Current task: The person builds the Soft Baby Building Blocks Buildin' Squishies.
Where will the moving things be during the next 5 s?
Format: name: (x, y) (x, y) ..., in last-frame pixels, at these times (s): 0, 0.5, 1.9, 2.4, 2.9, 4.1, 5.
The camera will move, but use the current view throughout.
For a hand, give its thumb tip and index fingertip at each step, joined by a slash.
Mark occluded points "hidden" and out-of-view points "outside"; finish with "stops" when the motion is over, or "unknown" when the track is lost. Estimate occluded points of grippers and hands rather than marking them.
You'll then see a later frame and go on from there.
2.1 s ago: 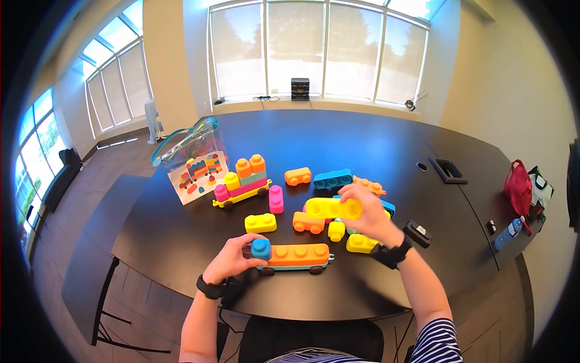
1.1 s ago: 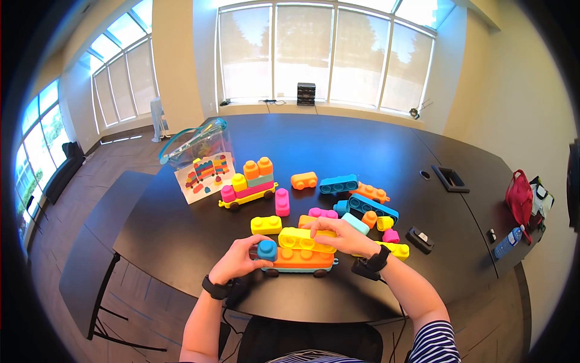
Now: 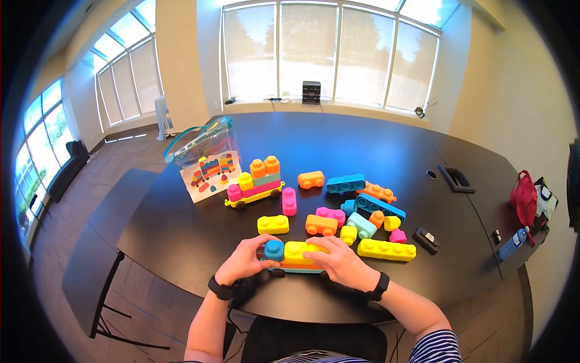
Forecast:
pink two-stud block: (331, 216) (331, 216) (284, 239) (282, 246) stops
pink two-stud block: (289, 201) (289, 201) (289, 201) (289, 201) (289, 201) (319, 244) (326, 246)
right hand: (318, 263)/(306, 255) (318, 263)/(306, 254) (293, 250)/(283, 228) (291, 257)/(280, 239) (315, 195)/(291, 189) (319, 252)/(312, 226) (345, 177)/(348, 173)

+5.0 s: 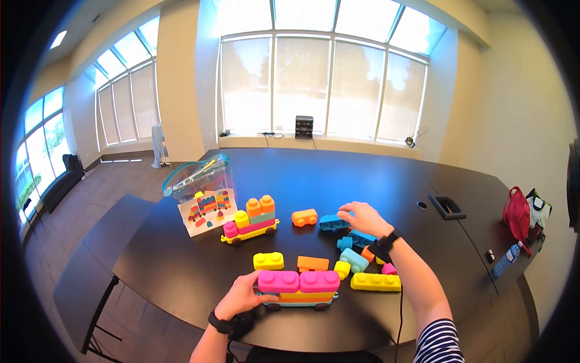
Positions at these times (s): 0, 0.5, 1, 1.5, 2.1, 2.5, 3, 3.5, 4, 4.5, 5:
light blue toy wagon with stacked blocks: (298, 300) (299, 300) (298, 302) (298, 302) (299, 302) (298, 300) (296, 301) (292, 303) (267, 298) (275, 298) (294, 301)
yellow three-stud block: (306, 295) (307, 295) (306, 296) (307, 296) (307, 295) (305, 296) (302, 296) (298, 298) (275, 296) (282, 296) (301, 297)
pink two-stud block: (278, 281) (279, 282) (279, 281) (279, 282) (280, 281) (281, 286) (280, 289) (278, 291) (245, 288) (255, 288) (277, 290)
pink two-stud block: (320, 281) (319, 281) (319, 281) (320, 282) (321, 281) (314, 288) (311, 291) (305, 293) (280, 291) (289, 292) (312, 291)
blue three-stud block: (335, 221) (324, 222) (309, 249) stops
blue four-stud block: (364, 239) (364, 239) (364, 239) (368, 242) (321, 265) (290, 277) (288, 284) (288, 283) (262, 274) (272, 273) (294, 279)
orange single-stud block: (368, 254) (368, 254) (368, 254) (368, 254) (368, 254) (368, 254) (368, 254) (368, 254) (368, 254) (367, 253) (283, 252)
left hand: (278, 299)/(274, 274) (278, 299)/(275, 273) (277, 300)/(275, 273) (278, 299)/(276, 272) (280, 298)/(275, 269) (278, 294)/(273, 271) (278, 293)/(273, 268) (271, 287)/(267, 261) (237, 284)/(232, 259) (245, 285)/(241, 259) (268, 286)/(261, 258)
right hand: (337, 216)/(340, 211) (332, 227)/(339, 217) (361, 236)/(359, 227) (381, 248)/(380, 238) (364, 245)/(366, 220) (313, 279)/(296, 258) (311, 287)/(295, 266) (306, 288)/(291, 264) (356, 233)/(352, 224) (374, 259)/(362, 252) (291, 262)/(269, 246)

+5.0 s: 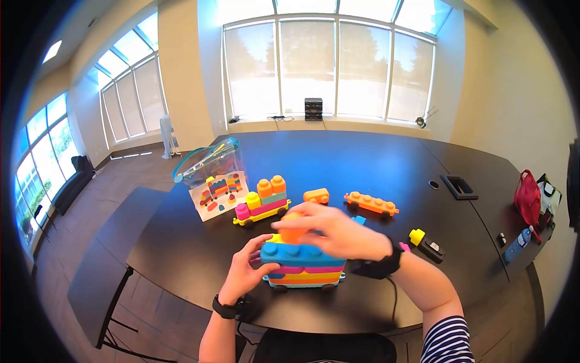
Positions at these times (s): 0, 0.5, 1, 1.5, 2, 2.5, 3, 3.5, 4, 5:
light blue toy wagon with stacked blocks: (305, 280) (299, 282) (286, 283) (259, 282) (263, 281) (266, 267) (278, 261) (296, 246) (303, 237) (316, 219)
yellow three-stud block: (313, 276) (305, 277) (294, 278) (266, 277) (270, 277) (272, 260) (284, 254) (302, 239) (308, 228) (322, 210)
pink two-stud block: (288, 270) (283, 271) (269, 271) (233, 270) (234, 271) (241, 258) (254, 254) (275, 235) (285, 224) (303, 206)
pink two-stud block: (324, 270) (310, 272) (304, 272) (269, 271) (273, 271) (278, 251) (290, 245) (309, 230) (316, 218) (325, 201)
blue three-stud block: (319, 226) (319, 226) (319, 226) (319, 226) (319, 226) (327, 213) (330, 209) (351, 219) stops
blue four-stud block: (304, 255) (277, 263) (282, 256) (248, 257) (252, 256) (259, 240) (271, 236) (291, 219) (299, 208) (312, 193)
orange single-stud block: (292, 228) (266, 247) (247, 246) (211, 246) (214, 247) (223, 237) (236, 234) (261, 213) (270, 202) (295, 185)
yellow two-stud block: (275, 239) (275, 239) (275, 239) (275, 239) (285, 238) (351, 237) (359, 234) stops
orange two-stud block: (324, 241) (324, 241) (324, 241) (324, 241) (324, 241) (367, 248) (372, 241) stops
orange two-stud block: (316, 196) (316, 196) (316, 196) (316, 196) (316, 196) (316, 196) (315, 200) (339, 219) (353, 229) (346, 281)
yellow single-stud block: (354, 248) (354, 248) (354, 248) (354, 248) (354, 248) (368, 259) (369, 265) stops
left hand: (279, 266)/(272, 237) (278, 267)/(270, 242) (259, 267)/(249, 241) (231, 281)/(224, 254) (239, 284)/(234, 256) (246, 272)/(238, 252) (258, 265)/(245, 249) (278, 248)/(265, 229) (285, 236)/(274, 219) (266, 212)/(254, 192)
right hand: (302, 240)/(278, 223) (275, 254)/(262, 237) (292, 238)/(267, 208) (293, 255)/(272, 233) (288, 246)/(279, 240) (333, 220)/(328, 212) (325, 216)/(313, 195) (353, 232)/(344, 227) (361, 239)/(362, 229) (324, 205)/(316, 184)

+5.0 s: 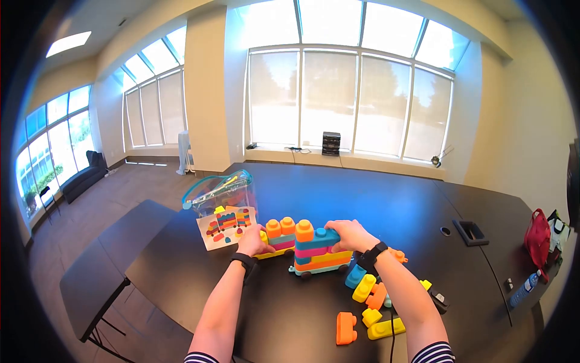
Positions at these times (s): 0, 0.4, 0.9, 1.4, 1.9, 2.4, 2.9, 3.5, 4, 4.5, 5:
light blue toy wagon with stacked blocks: (323, 265) (320, 252) (317, 247) stops
yellow three-stud block: (330, 258) (328, 245) stops
pink two-stud block: (311, 252) (310, 237) (306, 232) stops
pink two-stud block: (333, 250) (331, 243) (329, 236) (336, 234) stops
blue three-stud block: (355, 276) (355, 276) (355, 276) (355, 276) (355, 276) (355, 276) (355, 276) (355, 276) (355, 276) (354, 280) (335, 268)
blue four-stud block: (322, 240) (320, 227) (317, 222) (324, 221) stops
orange single-stud block: (304, 231) (304, 215) (301, 210) stops
orange wheeled wagon base: (395, 256) (395, 256) (395, 256) (395, 256) (378, 243) (309, 304) (300, 322) (303, 323) (299, 332) (300, 331) (296, 328)
yellow toy wagon with stacked blocks: (275, 240) (257, 243) (268, 243) (270, 242) (269, 243) (262, 247) stops
orange two-stud block: (346, 329) (346, 329) (346, 329) (346, 329) (346, 329) (346, 329) (346, 329) (340, 323) (397, 271) (396, 274) (396, 278)
left hand: (272, 250)/(262, 230) (254, 253)/(245, 236) (265, 254)/(254, 237) (267, 254)/(255, 237) (265, 254)/(251, 230) (274, 316)/(263, 276) (275, 326)/(273, 304) (284, 327)/(282, 301) (283, 332)/(290, 309) (285, 334)/(293, 310) (282, 334)/(280, 306)
right hand: (333, 252)/(327, 230) (328, 241)/(326, 220) (324, 236)/(323, 215) (363, 228)/(366, 218) (380, 257)/(382, 242) (321, 304)/(310, 282) (316, 302)/(314, 280) (334, 336)/(339, 315) (395, 278)/(389, 266) (374, 266)/(359, 260) (348, 270)/(348, 252)

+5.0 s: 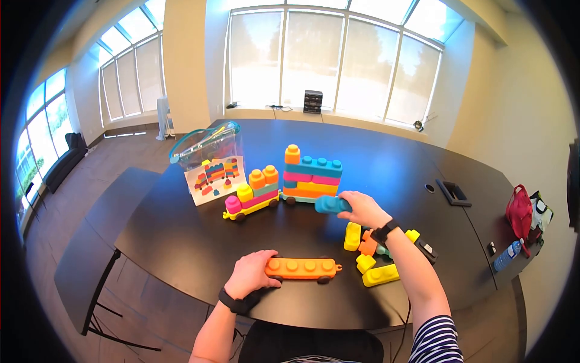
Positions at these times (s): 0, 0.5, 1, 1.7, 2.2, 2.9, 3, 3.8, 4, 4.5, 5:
blue three-stud block: (333, 205) (292, 263) (289, 264) (291, 268) (298, 268) (302, 268) stops
orange wheeled wagon base: (301, 268) (294, 275) (293, 276) (297, 279) (309, 278) stops
orange two-stud block: (369, 242) (369, 242) (369, 242) (369, 242) (369, 242) (369, 242) (369, 242) (369, 242) (369, 242) (371, 242) (365, 231)
yellow single-stud block: (365, 263) (365, 263) (365, 263) (365, 263) (365, 263) (351, 258) (345, 262) (338, 266) stops
left hand: (279, 285)/(275, 254) (278, 286)/(273, 258) (279, 287)/(275, 258) (279, 287)/(275, 260) (288, 273)/(292, 255) (290, 274)/(296, 257) (291, 274)/(297, 257) (290, 273)/(297, 256) (288, 272)/(295, 257) (292, 276)/(299, 253) (289, 279)/(286, 246)
right hand: (340, 216)/(340, 197) (300, 270)/(290, 248) (297, 272)/(286, 251) (304, 274)/(285, 251) (387, 231)/(383, 219) (354, 269)/(351, 242) (349, 270)/(343, 249) (355, 280)/(351, 251) (389, 283)/(383, 263) (373, 249)/(378, 227) (354, 242)/(360, 215)

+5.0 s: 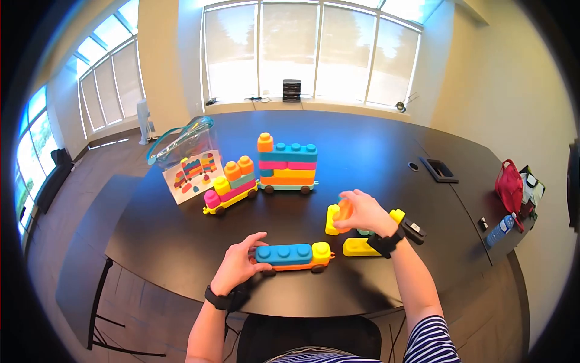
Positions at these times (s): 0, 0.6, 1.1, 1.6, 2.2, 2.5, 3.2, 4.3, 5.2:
yellow two-stud block: (333, 220) (333, 220) (333, 220) (333, 220) (333, 220) (333, 220) (333, 220) (331, 220) (268, 244)
orange two-stud block: (344, 213) (269, 248) (271, 250) (273, 250) (272, 249) (273, 249) (272, 248) (269, 250) (269, 258)
orange two-stud block: (367, 208) (367, 208) (367, 208) (367, 208) (360, 192) (312, 238) (306, 248) (310, 247) hidden
right hand: (334, 225)/(339, 197) (270, 246)/(278, 233) (279, 253)/(276, 238) (354, 188)/(359, 183) (359, 207)/(363, 183) (320, 250)/(306, 223) (319, 257)/(300, 235) (322, 224)/(335, 206) (279, 250)/(264, 231)

